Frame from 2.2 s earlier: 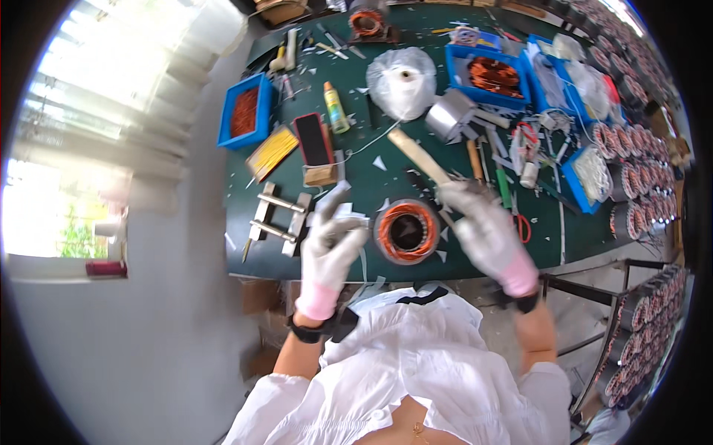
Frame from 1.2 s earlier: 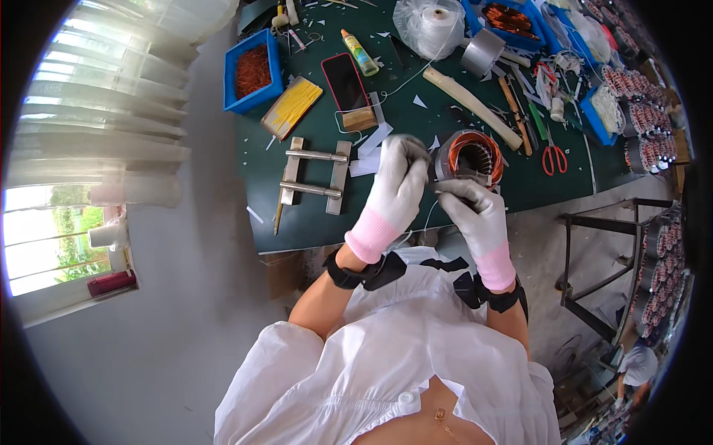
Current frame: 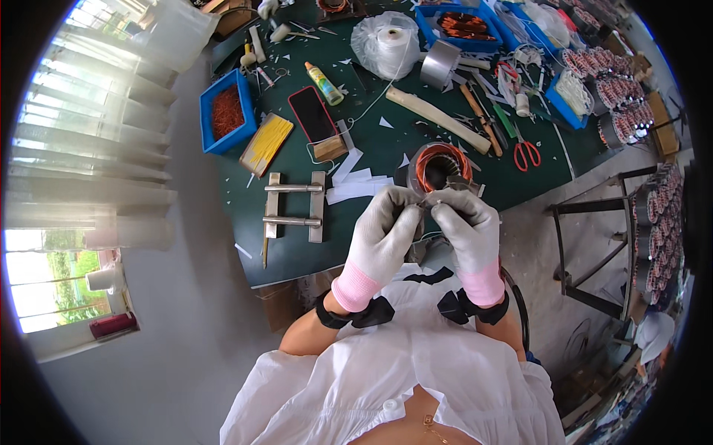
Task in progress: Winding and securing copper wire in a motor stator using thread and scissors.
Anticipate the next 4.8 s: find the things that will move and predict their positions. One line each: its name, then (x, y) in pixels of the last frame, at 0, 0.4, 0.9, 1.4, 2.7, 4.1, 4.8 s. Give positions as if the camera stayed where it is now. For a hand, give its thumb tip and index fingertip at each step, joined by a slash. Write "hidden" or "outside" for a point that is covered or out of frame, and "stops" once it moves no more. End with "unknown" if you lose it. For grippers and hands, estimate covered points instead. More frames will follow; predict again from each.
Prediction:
white binding thread: (423, 222) (432, 219) (431, 226) (548, 179) (463, 209) (454, 206) (448, 213)
thin metal lacing needle: (423, 205) (433, 213) (432, 223) hidden hidden hidden (436, 209)
left hand: (411, 209)/(418, 206) (420, 217)/(425, 210) (421, 229)/(426, 220) (417, 220)/(421, 208) (432, 189)/(436, 161) (440, 193)/(450, 204) (428, 188)/(438, 202)
right hand: (435, 208)/(428, 197) (437, 215)/(434, 202) (436, 225)/(434, 213) (442, 212)/(435, 203) (478, 187)/(471, 189) (464, 213)/(460, 207) (453, 216)/(448, 201)

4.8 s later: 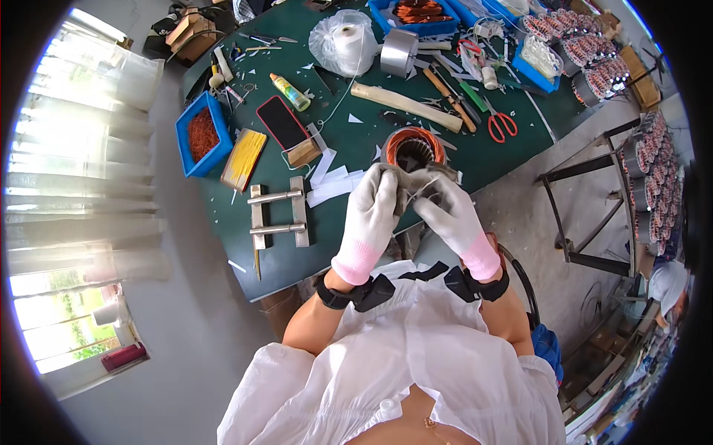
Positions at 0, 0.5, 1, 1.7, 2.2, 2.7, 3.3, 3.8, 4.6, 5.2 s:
white binding thread: (417, 194) (398, 205) (379, 177) (394, 216) (388, 227) (391, 186) (400, 213) (412, 206) (391, 205) (402, 212)
thin metal lacing needle: (403, 191) (233, 205) (303, 170) hidden hidden hidden hidden hidden hidden hidden
left hand: (390, 172)/(404, 185) (217, 180)/(228, 191) (255, 133)/(258, 147) (122, 243)/(128, 241) (102, 264)/(108, 262) (339, 212)/(343, 199) (296, 204)/(310, 223) (273, 192)/(287, 206) (383, 200)/(389, 202) (395, 215)/(397, 212)
right hand: (424, 196)/(417, 182) (608, 204)/(611, 201) (440, 197)/(434, 192) (562, 170)/(560, 171) (617, 162)/(618, 159) (464, 164)/(455, 161) (548, 190)/(545, 187) (588, 208)/(588, 206) (401, 210)/(403, 207) (412, 206)/(408, 202)

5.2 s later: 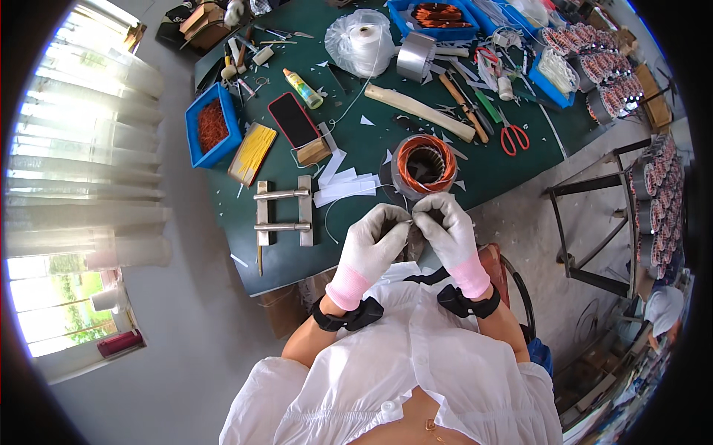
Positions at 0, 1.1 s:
white binding thread: (410, 221) (468, 196)
left hand: (403, 224)/(405, 220) (456, 196)/(461, 192)
right hand: (420, 216)/(417, 211) (477, 184)/(475, 177)

